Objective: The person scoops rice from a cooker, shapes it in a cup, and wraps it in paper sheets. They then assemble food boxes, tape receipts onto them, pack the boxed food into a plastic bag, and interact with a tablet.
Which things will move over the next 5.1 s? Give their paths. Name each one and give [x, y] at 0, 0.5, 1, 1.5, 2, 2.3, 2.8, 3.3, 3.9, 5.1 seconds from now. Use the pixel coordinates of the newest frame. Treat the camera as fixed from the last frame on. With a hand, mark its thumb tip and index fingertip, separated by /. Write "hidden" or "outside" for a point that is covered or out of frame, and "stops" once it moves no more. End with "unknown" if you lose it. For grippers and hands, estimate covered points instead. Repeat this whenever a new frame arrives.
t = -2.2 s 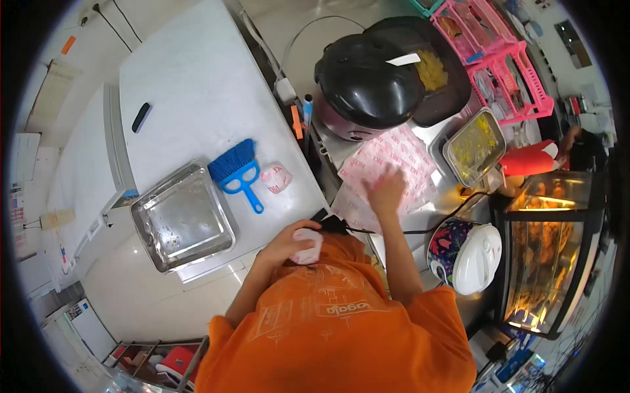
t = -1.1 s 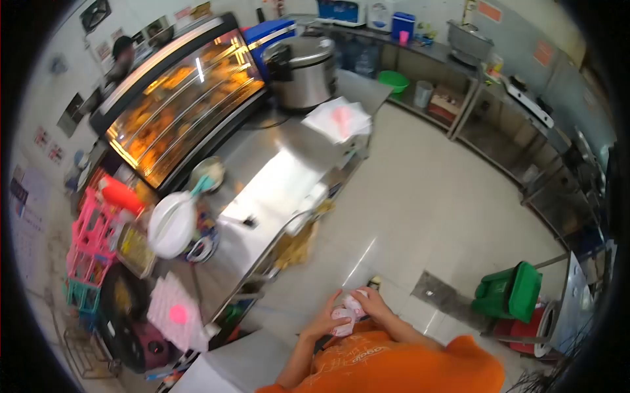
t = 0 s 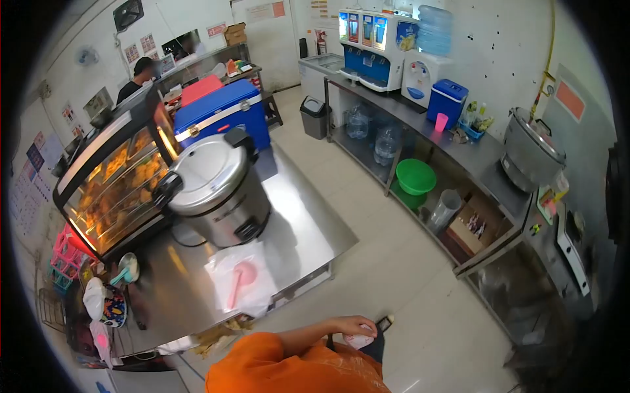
paper-wrapped rice ball: [359, 339] [411, 214] [372, 129] [337, 156] [292, 124] [263, 88] [237, 84] [207, 85] [185, 91] [160, 135]
paper-wrapped rice ball: [403, 319] [458, 217] [411, 155] [378, 120] [330, 99] [292, 86] [237, 73] [204, 83] [186, 89] [146, 134]
left hand: [374, 336]/[374, 338] [412, 213]/[413, 220] [374, 126]/[374, 131] [335, 157]/[337, 164] [288, 125]/[289, 132] [261, 90]/[263, 94] [234, 87]/[236, 87] [203, 89]/[206, 89] [184, 97]/[185, 96] [158, 138]/[160, 140]
right hand: [374, 390]/outside [451, 211]/[455, 215] [425, 186]/[428, 193] [373, 123]/[377, 127] [329, 102]/[331, 105] [311, 97]/[314, 99] [237, 77]/[236, 79] [205, 87]/[205, 90] [184, 95]/[185, 100] [152, 140]/[150, 145]

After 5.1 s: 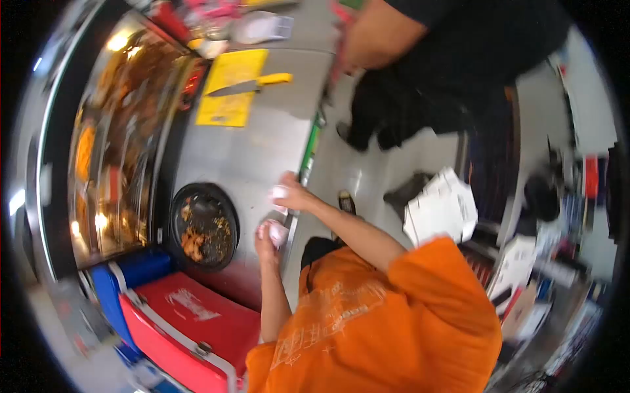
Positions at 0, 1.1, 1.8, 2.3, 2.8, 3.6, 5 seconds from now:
paper-wrapped rice ball: [277, 233] [259, 224] stops
paper-wrapped rice ball: [280, 196] [267, 192] stops
red and cream food box: hidden hidden hidden hidden [441, 307] [406, 279] [261, 158]
red and cream food box: hidden hidden hidden hidden [429, 346] [431, 310] [270, 106]
left hand: [265, 224]/[266, 223] [356, 251]/[364, 244] [466, 298]/[474, 294] [455, 319]/[458, 316] [456, 328]/[460, 322] [406, 296]/[406, 283] [225, 190]/[234, 177]
right hand: [275, 203]/[277, 186] [408, 332]/[409, 333] [451, 326]/[449, 327] [437, 340]/[438, 339] [437, 351]/[437, 350] [426, 329]/[426, 324] [252, 129]/[249, 115]

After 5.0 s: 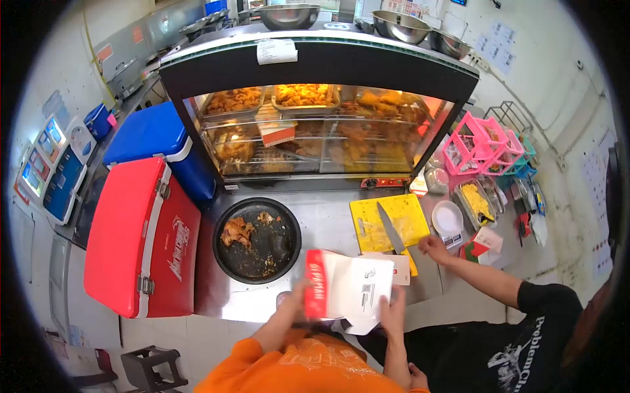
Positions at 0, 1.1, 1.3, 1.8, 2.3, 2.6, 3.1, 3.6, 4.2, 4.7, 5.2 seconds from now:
paper-wrapped rice ball: [283, 300] [310, 255] [323, 260] hidden hidden hidden hidden hidden hidden hidden hidden
paper-wrapped rice ball: [316, 299] [316, 299] [318, 298] [356, 302] hidden hidden hidden hidden hidden hidden hidden
red and cream food box: [345, 288] [332, 248] stops
red and cream food box: [267, 390] [267, 390] [267, 390] [267, 390] [267, 390] [267, 390] [267, 390] [267, 390] [244, 384] outside outside
left hand: [314, 284]/[325, 282] [313, 264]/[310, 242] [319, 268]/[323, 247] [283, 318]/[281, 310] outside outside outside [252, 389]/outside outside outside outside
right hand: [376, 298]/[385, 286] [311, 304]/[316, 286] [312, 307]/[321, 290] [337, 292]/[353, 288] [267, 361]/[268, 354] [261, 369]/[252, 355] [229, 381]/[219, 366] [224, 368]/[216, 357] [219, 374]/[210, 370] outside outside

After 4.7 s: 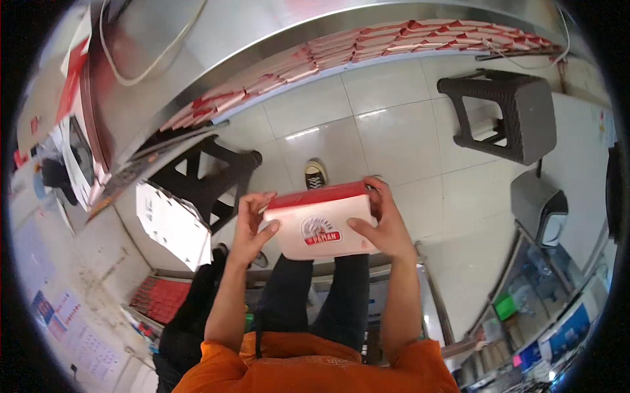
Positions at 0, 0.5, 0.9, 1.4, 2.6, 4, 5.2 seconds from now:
red and cream food box: [321, 223] [266, 171] [206, 115] [206, 110] hidden hidden hidden
left hand: [278, 222]/[266, 201] [234, 210]/[223, 176] [208, 247]/[206, 234] [251, 293]/[256, 292] [191, 271]/[197, 266] [320, 310]/[322, 302] [273, 342]/[278, 336]
right hand: [351, 218]/[367, 177] [257, 215]/[282, 180] [193, 125]/[219, 94] [192, 97]/[206, 92] [301, 282]/[332, 264] [424, 132]/[422, 126] [240, 244]/[240, 243]

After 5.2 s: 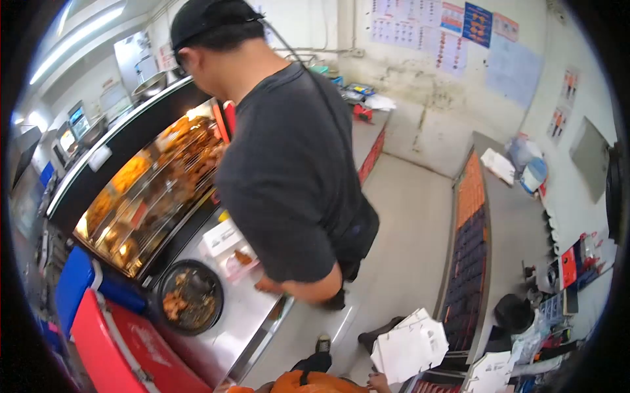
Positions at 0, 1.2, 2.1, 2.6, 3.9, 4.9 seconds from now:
clear plastic bag: hidden hidden hidden hidden [386, 96] [402, 106]
left hand: [289, 356]/[290, 359] [364, 292]/[363, 299] [404, 156]/[404, 159] [385, 183]/[384, 187] [386, 132]/[382, 136] [410, 119]/[399, 125]
right hand: [364, 383]/[364, 381] [453, 243]/[453, 246] [466, 207]/[466, 210] [421, 141]/[423, 145] [383, 90]/[383, 92] [394, 94]/[394, 97]

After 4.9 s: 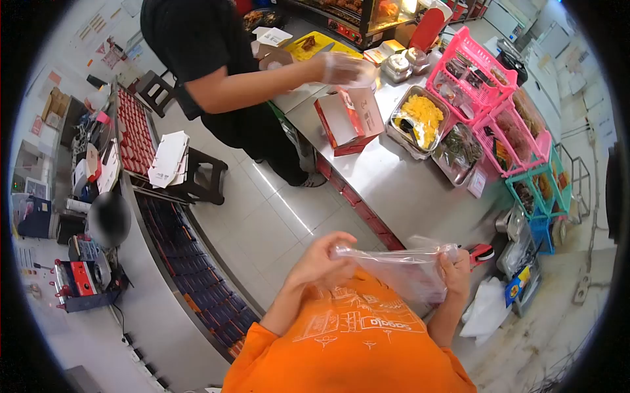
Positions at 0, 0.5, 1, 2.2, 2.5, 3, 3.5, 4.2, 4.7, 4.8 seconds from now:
clear plastic bag: [399, 269] [372, 246] [397, 251] [329, 254] [352, 258] [394, 198] [408, 198] [413, 237] [428, 218] [431, 222]
left hand: [349, 268]/[349, 233] [325, 251]/[330, 253] [371, 256]/[363, 258] [278, 252]/[272, 251] [317, 246]/[315, 240] [332, 217]/[330, 212] [360, 201]/[364, 201] [377, 179]/[390, 181] [431, 200]/[438, 197] [425, 203]/[429, 197]
right hand: [440, 256]/[437, 261] [428, 243]/[422, 248] [371, 260]/[376, 257] [380, 245]/[390, 243] [388, 248]/[390, 245] [444, 214]/[449, 222] [454, 182]/[435, 173] [478, 257]/[466, 254] [422, 234]/[434, 231] [430, 237]/[444, 230]

